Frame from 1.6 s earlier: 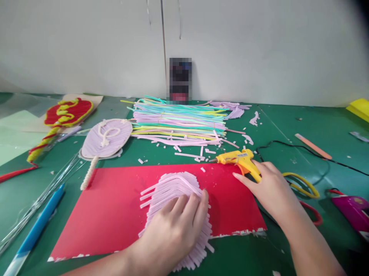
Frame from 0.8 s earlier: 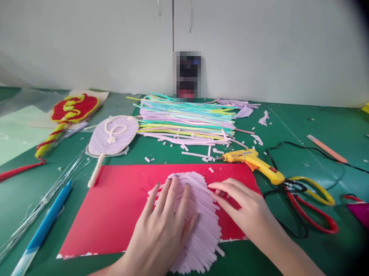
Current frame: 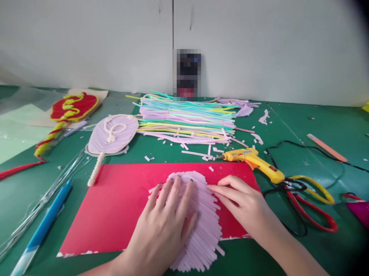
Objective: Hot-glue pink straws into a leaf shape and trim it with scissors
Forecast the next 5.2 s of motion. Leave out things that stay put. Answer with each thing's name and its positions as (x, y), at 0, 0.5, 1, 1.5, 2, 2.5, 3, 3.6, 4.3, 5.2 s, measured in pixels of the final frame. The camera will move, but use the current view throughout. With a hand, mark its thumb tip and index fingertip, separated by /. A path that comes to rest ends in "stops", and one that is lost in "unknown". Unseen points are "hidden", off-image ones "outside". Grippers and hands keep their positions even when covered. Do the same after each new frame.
right hand: (219, 193)/(207, 189) (219, 192)/(206, 189) (208, 197)/(198, 181) (207, 198)/(193, 185) (204, 199)/(192, 187) (204, 199)/(194, 188) (208, 198)/(201, 185) (206, 198)/(197, 185) (208, 198)/(198, 189) (219, 195)/(212, 199)

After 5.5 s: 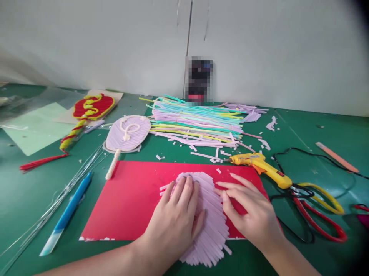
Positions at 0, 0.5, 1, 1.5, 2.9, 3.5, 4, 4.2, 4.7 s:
pink pipe-cleaner leaf: (197, 215) (197, 215) (195, 215) (196, 225) (201, 247) (200, 247) (198, 247) (197, 236) (198, 235)
left hand: (203, 207)/(198, 184) (200, 206)/(199, 189) (176, 184)/(177, 178) (178, 193)/(180, 189) (199, 206)/(189, 204) (195, 202)/(189, 200) (195, 201)/(189, 198) (194, 197)/(189, 191) (192, 195)/(185, 196)
right hand: (227, 196)/(221, 199) (221, 188)/(215, 181) (217, 180)/(213, 182) (218, 180)/(211, 181) (210, 200)/(206, 199) (208, 203)/(204, 200) (210, 202)/(207, 197) (214, 197)/(210, 192) (216, 193)/(210, 188)

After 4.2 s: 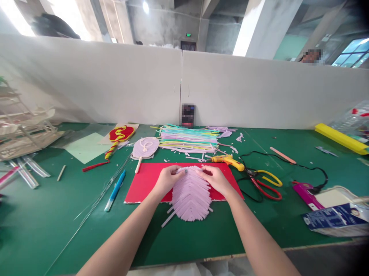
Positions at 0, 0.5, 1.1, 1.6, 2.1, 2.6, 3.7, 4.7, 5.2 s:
pink pipe-cleaner leaf: (191, 194) (191, 193) (197, 175) (200, 177) (198, 167) (196, 170) (185, 172) (187, 174) (187, 175)
left hand: (188, 171)/(185, 174) (186, 169)/(183, 175) (178, 159)/(184, 167) (177, 158)/(186, 168) (189, 175)/(190, 172) (175, 158)/(184, 168) (177, 166)/(172, 154) (176, 169)/(179, 162) (177, 170)/(179, 162)
right hand: (198, 171)/(197, 173) (199, 170)/(197, 171) (211, 159)/(208, 160) (209, 162)/(206, 160) (212, 160)/(210, 156) (207, 165)/(204, 162) (210, 160)/(214, 176) (191, 150)/(192, 151) (184, 147)/(185, 143)

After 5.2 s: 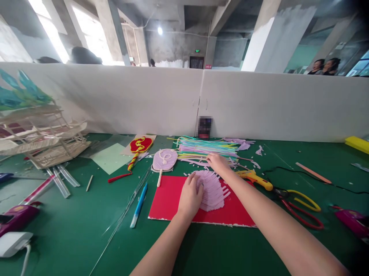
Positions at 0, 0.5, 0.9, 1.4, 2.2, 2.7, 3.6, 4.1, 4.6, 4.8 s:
long pink pipe cleaner: hidden (229, 161) (224, 190) (224, 196) (242, 201) (242, 204) (250, 223) (252, 223) (248, 208) (245, 207)
left hand: (200, 185)/(201, 177) (188, 181)/(190, 174) (188, 182)/(192, 175) (188, 185)/(193, 175) (209, 198)/(210, 199) (208, 204)/(211, 206) (229, 250)/(217, 213) (228, 247)/(215, 211) (226, 243)/(214, 210) (227, 244)/(213, 210)
right hand: (204, 160)/(204, 156) (220, 161)/(218, 162) (231, 193)/(229, 194) (232, 201)/(230, 200) (248, 205)/(248, 207) (236, 207)/(235, 206) (233, 214)/(228, 217) (233, 212)/(229, 216) (230, 207)/(225, 209) (224, 207)/(219, 208)

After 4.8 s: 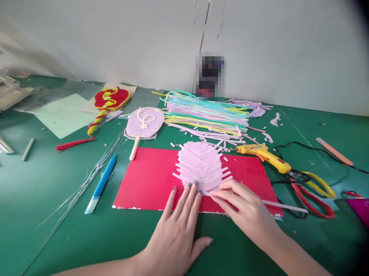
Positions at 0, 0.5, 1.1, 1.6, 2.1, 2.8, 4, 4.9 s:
long pink pipe cleaner: (249, 200) (245, 197) (248, 199) (251, 191) (244, 174) (234, 162) (236, 175) (234, 174)
left hand: (214, 240)/(203, 196) (212, 238)/(203, 196) (212, 237)/(203, 196) (212, 236)/(203, 195) (213, 236)/(203, 196) (212, 235)/(203, 195) (208, 231)/(208, 197) (209, 230)/(208, 197)
right hand: (219, 197)/(211, 196) (216, 196)/(209, 194) (217, 194)/(207, 193) (217, 190)/(207, 194) (215, 187)/(206, 193) (214, 184)/(207, 194) (233, 199)/(219, 188) (266, 158)/(268, 161)

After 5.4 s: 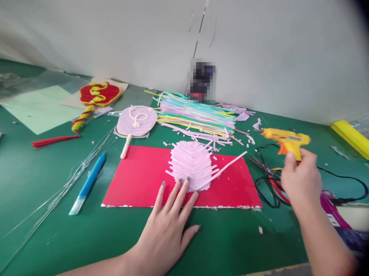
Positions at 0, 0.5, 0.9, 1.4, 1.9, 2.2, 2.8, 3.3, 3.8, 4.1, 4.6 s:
yellow hot glue gun: (288, 140) (238, 163) (227, 165) (232, 176) (230, 179) (232, 181) (235, 182) (239, 181) (242, 181) (245, 181) (248, 181)
long pink pipe cleaner: (220, 172) (218, 175) (218, 177) (223, 189) stops
right hand: (289, 152)/(296, 150) (241, 177)/(243, 174) (231, 178)/(232, 174) (240, 192)/(240, 183) (230, 197)/(239, 182) (233, 199)/(239, 186) (238, 200)/(239, 184) (241, 201)/(244, 185) (245, 201)/(248, 185) (247, 201)/(249, 184) (250, 200)/(251, 184)

